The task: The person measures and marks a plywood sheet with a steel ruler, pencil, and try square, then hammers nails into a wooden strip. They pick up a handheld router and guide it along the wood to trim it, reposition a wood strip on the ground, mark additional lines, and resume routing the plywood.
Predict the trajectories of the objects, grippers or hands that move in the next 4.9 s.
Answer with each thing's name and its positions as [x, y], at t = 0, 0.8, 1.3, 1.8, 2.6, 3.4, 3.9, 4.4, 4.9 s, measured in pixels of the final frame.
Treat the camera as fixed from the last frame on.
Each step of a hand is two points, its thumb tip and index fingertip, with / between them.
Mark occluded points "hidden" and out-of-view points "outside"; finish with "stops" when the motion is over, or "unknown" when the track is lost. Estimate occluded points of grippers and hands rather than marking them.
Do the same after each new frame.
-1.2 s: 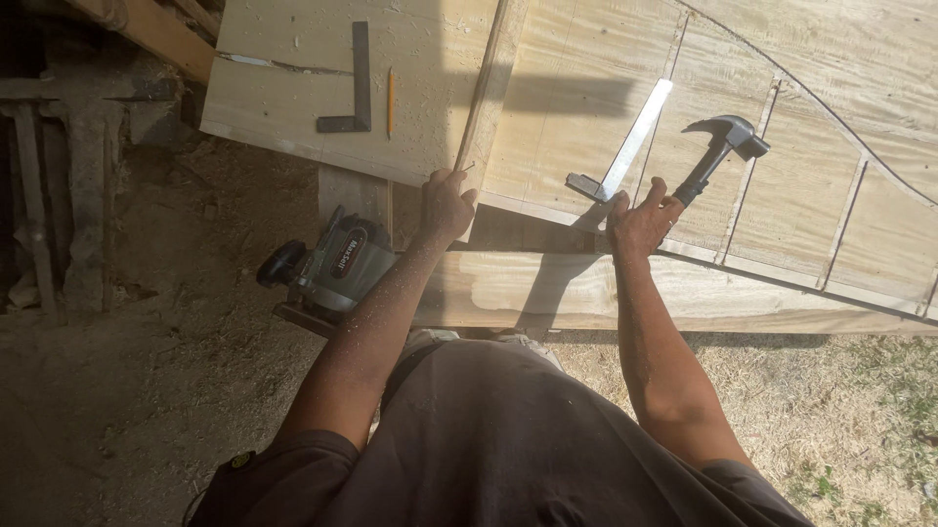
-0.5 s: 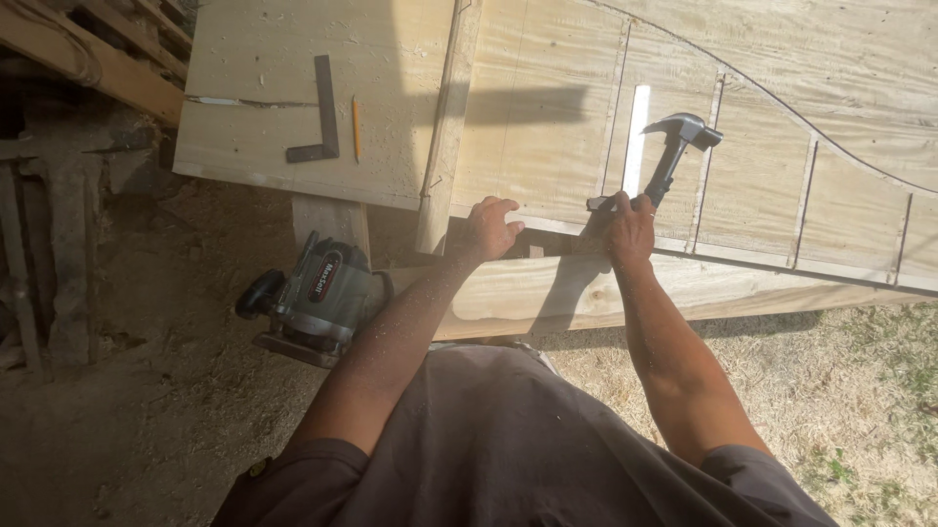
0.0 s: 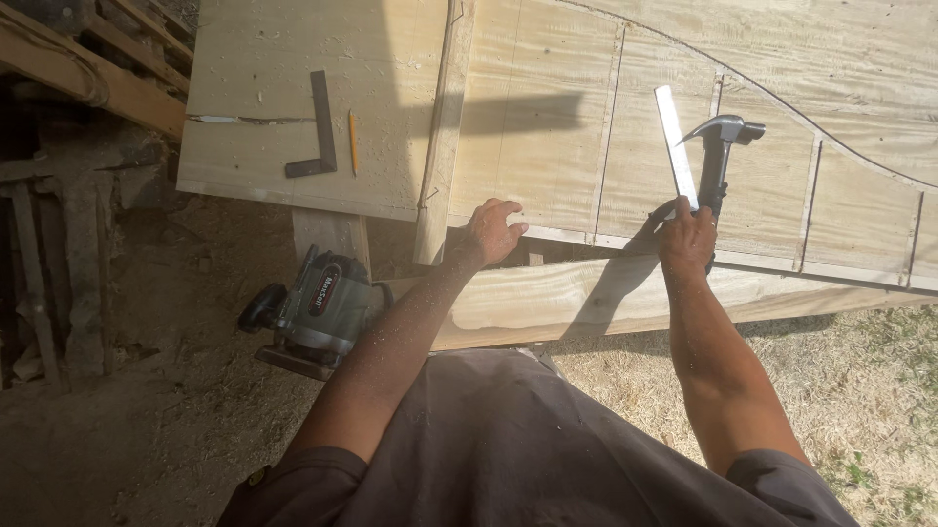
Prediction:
claw hammer with black handle: [715, 173] [735, 211] [735, 211] [735, 211] [735, 211] [735, 211] hidden hidden hidden
try square with shiny steel ruler blade: [677, 152] [715, 175] stops
green-grey handheld router: [321, 307] [321, 307] [334, 307] [343, 310] [405, 282] [536, 83] outside outside outside
left hand: [524, 226]/[518, 208] [455, 211]/[446, 202] [346, 256]/[334, 256] [345, 268]/[334, 271] [433, 309]/[437, 296] [496, 184]/[485, 175] [504, 99]/[491, 107] [504, 91]/[494, 96] [506, 75]/[495, 78]
right hand: [666, 225]/[673, 205] [467, 181]/[474, 159] [390, 264]/[409, 282] [432, 282]/[432, 310] [479, 216]/[486, 194] [560, 48]/[541, 27] outside outside outside

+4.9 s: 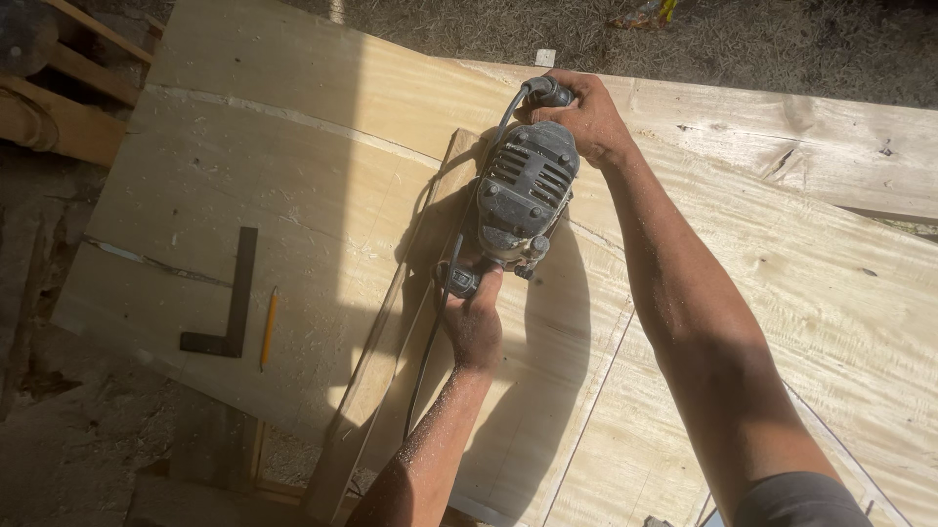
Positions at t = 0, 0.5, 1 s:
green-grey handheld router: [523, 190] [540, 178] [528, 173]
left hand: [493, 266]/[482, 259] [505, 253]/[492, 255] [500, 253]/[501, 245]
right hand: [529, 120]/[526, 101] [543, 108]/[544, 94] [534, 103]/[535, 82]

